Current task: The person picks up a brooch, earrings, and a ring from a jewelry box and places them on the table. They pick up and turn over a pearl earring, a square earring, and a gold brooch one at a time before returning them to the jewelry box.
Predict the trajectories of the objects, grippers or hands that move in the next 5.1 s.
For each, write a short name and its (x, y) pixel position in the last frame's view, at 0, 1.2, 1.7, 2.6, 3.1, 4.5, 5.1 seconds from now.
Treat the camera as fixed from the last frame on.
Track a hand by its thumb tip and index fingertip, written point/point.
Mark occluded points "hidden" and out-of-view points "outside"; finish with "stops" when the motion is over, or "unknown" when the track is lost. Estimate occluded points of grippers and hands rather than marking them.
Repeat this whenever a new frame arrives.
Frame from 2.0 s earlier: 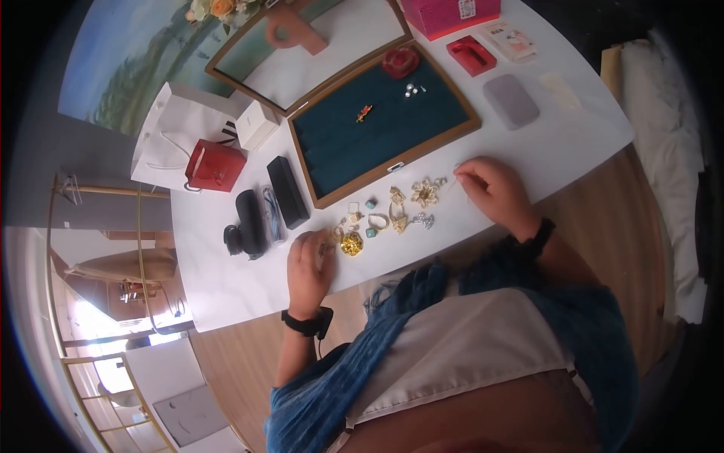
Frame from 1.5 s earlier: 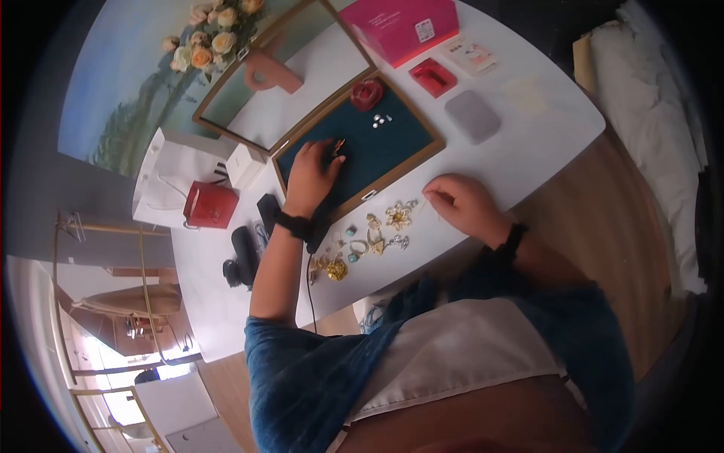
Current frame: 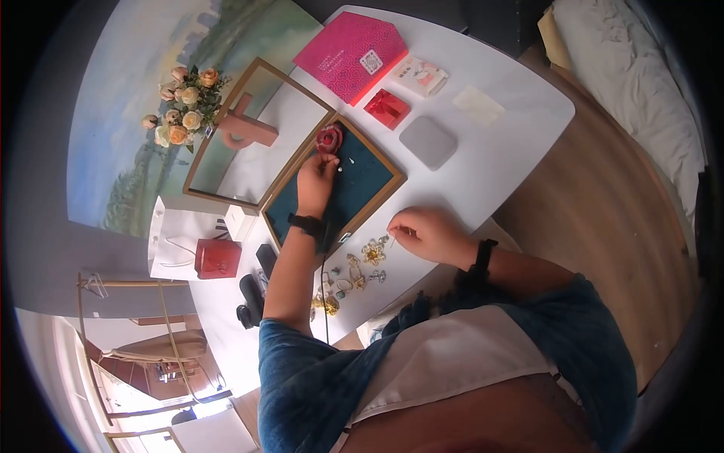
orange and gold brooch: hidden (363, 217) (366, 225) (371, 237) stops
large pearl earring: (339, 169) (339, 169) (339, 169) hidden hidden hidden (382, 281)
small silver ring: (351, 161) (351, 161) (351, 161) (351, 161) (350, 162) (395, 260) (398, 257)
small pearl cluster earrings: (336, 161) hidden hidden (383, 228) stops
left hand: (335, 162)/(333, 159) (376, 220)/(377, 215) (383, 236)/(383, 226) (328, 169)/(324, 171) (348, 167)/(346, 159) (381, 276)/(379, 269) (385, 289)/(381, 276)

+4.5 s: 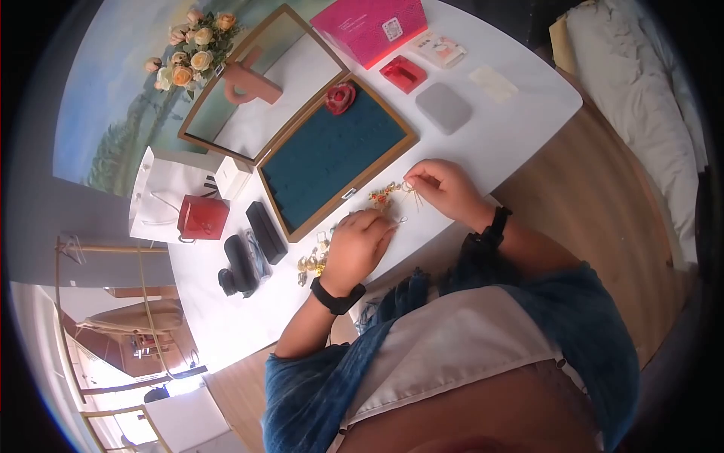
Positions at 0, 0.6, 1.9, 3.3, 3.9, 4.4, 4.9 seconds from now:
large pearl earring: hidden (390, 240) (294, 236) (324, 289) (348, 261) (319, 266) (306, 209)
left hand: (391, 233)/(390, 225) (393, 247)/(391, 233) (291, 239)/(300, 237) (328, 288)/(323, 282) (352, 265)/(346, 256) (321, 269)/(304, 258) (301, 211)/(308, 204)
right hand: (412, 181)/(410, 180) (408, 185)/(409, 185) (414, 165)/(416, 133) (404, 195)/(390, 168) (382, 219)/(357, 196) (379, 215)/(361, 186) (341, 173)/(327, 161)

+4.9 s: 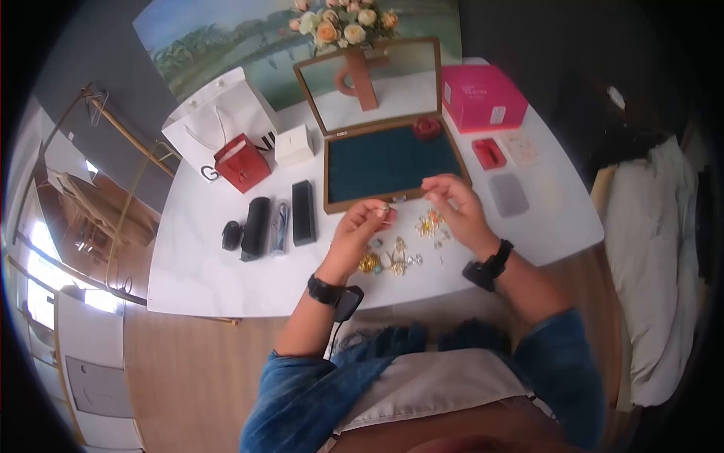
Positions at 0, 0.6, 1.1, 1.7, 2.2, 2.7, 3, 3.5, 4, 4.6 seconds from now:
large pearl earring: (385, 211) (392, 195) stops
left hand: (380, 210)/(387, 208) (390, 201)/(392, 193) (391, 200)/(393, 188) (388, 196)/(397, 191) stops
right hand: (432, 199)/(426, 184) (397, 197)/(389, 183) stops

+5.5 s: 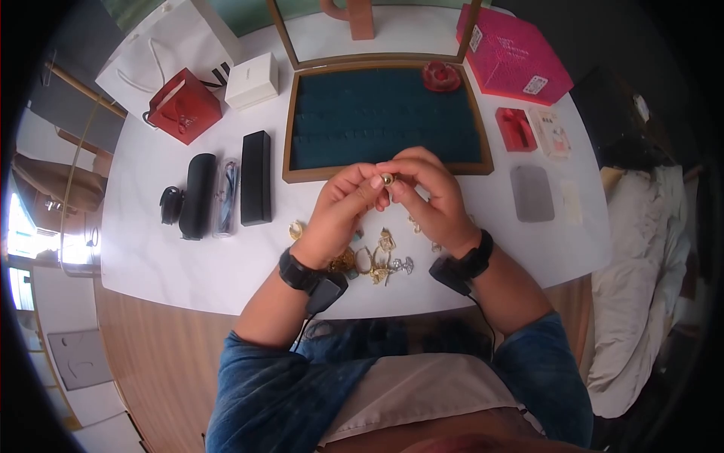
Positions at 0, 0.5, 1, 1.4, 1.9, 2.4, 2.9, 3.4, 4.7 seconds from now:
left hand: (373, 179)/(391, 176) (375, 178)/(391, 175) (378, 181)/(382, 162) (383, 187)/(381, 167) (378, 181)/(383, 166) (375, 174)/(380, 172) stops

